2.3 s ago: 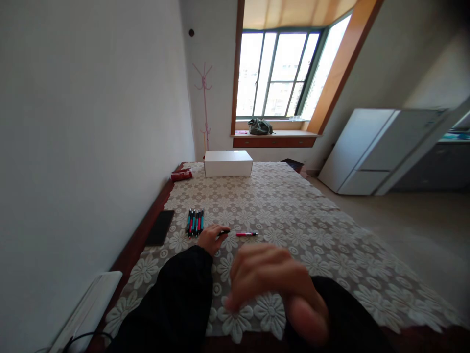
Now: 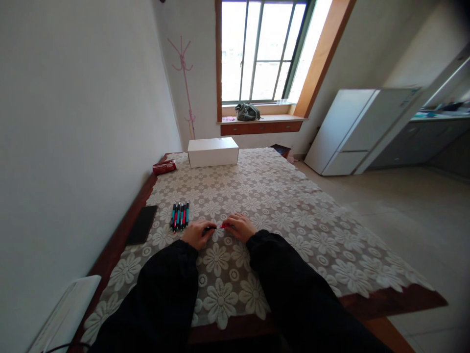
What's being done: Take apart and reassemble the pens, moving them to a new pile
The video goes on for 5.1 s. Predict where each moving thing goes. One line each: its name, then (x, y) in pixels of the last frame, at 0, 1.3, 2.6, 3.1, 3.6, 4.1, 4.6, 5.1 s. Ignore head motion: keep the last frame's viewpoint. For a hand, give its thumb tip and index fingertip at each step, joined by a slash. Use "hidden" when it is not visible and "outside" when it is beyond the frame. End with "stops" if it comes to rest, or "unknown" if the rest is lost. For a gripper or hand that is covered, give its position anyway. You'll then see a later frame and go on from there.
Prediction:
red pen: (225, 226) (217, 222) (218, 224) (218, 222) stops
left hand: (214, 232)/(217, 229) (210, 226)/(212, 224) (214, 227)/(213, 224) (213, 224)/(212, 222) stops
right hand: (224, 229)/(222, 228) (226, 223)/(227, 221) (229, 218)/(231, 227) (230, 217)/(230, 223) (230, 218)/(228, 214) (228, 221)/(227, 214) (229, 220)/(228, 220) (231, 220)/(228, 218)

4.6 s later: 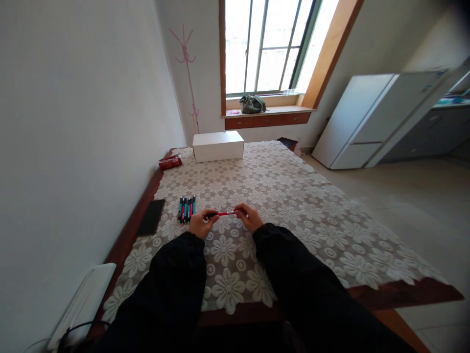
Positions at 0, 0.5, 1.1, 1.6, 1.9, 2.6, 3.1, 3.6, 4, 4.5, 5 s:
red pen: (223, 214) (223, 213) (223, 213) (224, 216) (234, 202) (259, 195) stops
teal pen: (195, 207) (195, 207) (195, 207) (195, 207) (195, 207) (195, 207) (200, 207) (217, 204) (219, 207) (221, 217) (225, 212)
left hand: (218, 217)/(218, 214) (217, 216)/(217, 213) (217, 216)/(216, 213) (218, 218)/(218, 216) (210, 214)/(206, 206) (207, 215)/(207, 210) (199, 216)/(204, 212) (214, 214)/(211, 204) (218, 217)/(215, 204) (223, 220)/(220, 217) (217, 214)/(213, 212)
right hand: (235, 212)/(234, 212) (237, 212)/(234, 211) (235, 211)/(235, 215) (235, 213)/(235, 216) (244, 203)/(245, 208) (262, 202)/(265, 204) (249, 203)/(251, 206) (230, 223)/(233, 224) (227, 228)/(231, 227) (228, 224)/(230, 223) (233, 215)/(234, 217)

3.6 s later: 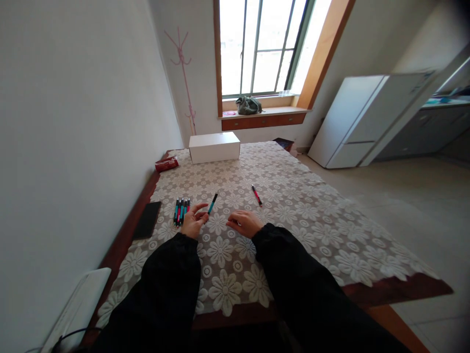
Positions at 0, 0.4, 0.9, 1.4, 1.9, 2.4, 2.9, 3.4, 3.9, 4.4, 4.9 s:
teal pen: (211, 205) (213, 208) (215, 218) (219, 213) stops
left hand: (211, 215)/(208, 205) (214, 218)/(212, 205) (220, 221)/(217, 218) (213, 215)/(210, 213) (216, 220)/(215, 217) (215, 217)/(212, 218) (214, 217)/(214, 214) (215, 220)/(214, 215) (216, 219)/(214, 216) (214, 218)/(213, 216) (215, 219)/(213, 211)
right hand: (227, 224)/(230, 225) (224, 229)/(228, 228) (224, 225)/(226, 224) (229, 216)/(230, 218) (229, 213)/(231, 214) (232, 211)/(234, 213) stops

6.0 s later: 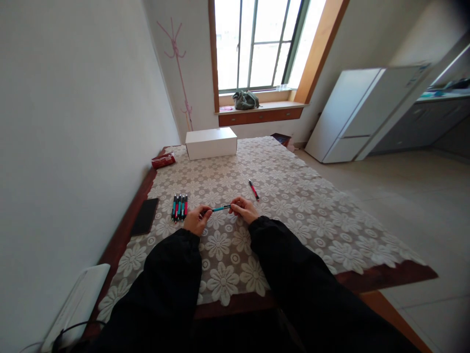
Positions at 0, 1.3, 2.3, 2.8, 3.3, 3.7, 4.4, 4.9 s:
teal pen: (217, 209) (218, 210) (218, 210) (219, 212) (225, 211) (227, 209) (229, 210) (230, 211)
right hand: (230, 205)/(232, 206) (231, 207)/(232, 206) (230, 208)/(231, 207) (227, 213)/(228, 211) (232, 214)/(227, 213) (234, 211)/(229, 210) (225, 217)/(223, 212) (226, 218)/(223, 216)

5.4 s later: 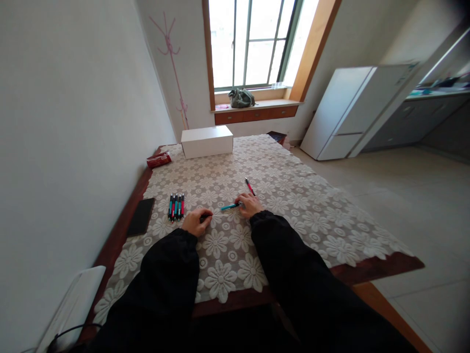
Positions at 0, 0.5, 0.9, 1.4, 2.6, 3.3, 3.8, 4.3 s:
red pen: (250, 187) (250, 187) (250, 187) (250, 187) (251, 189) (230, 201) stops
right hand: (241, 207)/(235, 203) (231, 205)/(228, 208) (229, 206)/(231, 213) (229, 205)/(230, 213) (250, 195)/(255, 190) (240, 195)/(238, 193) stops

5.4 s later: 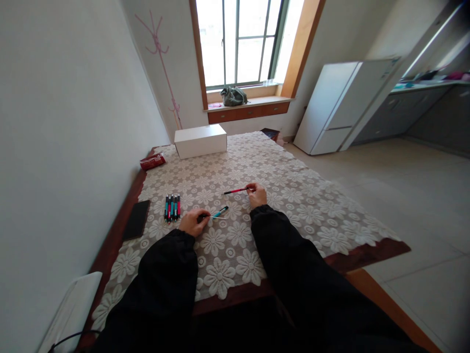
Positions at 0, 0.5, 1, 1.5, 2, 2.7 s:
right hand: (247, 189)/(246, 188) (248, 192)/(246, 190) (233, 206)/(225, 201) (226, 210)/(223, 209) (231, 209)/(223, 201) (230, 209)/(222, 201)

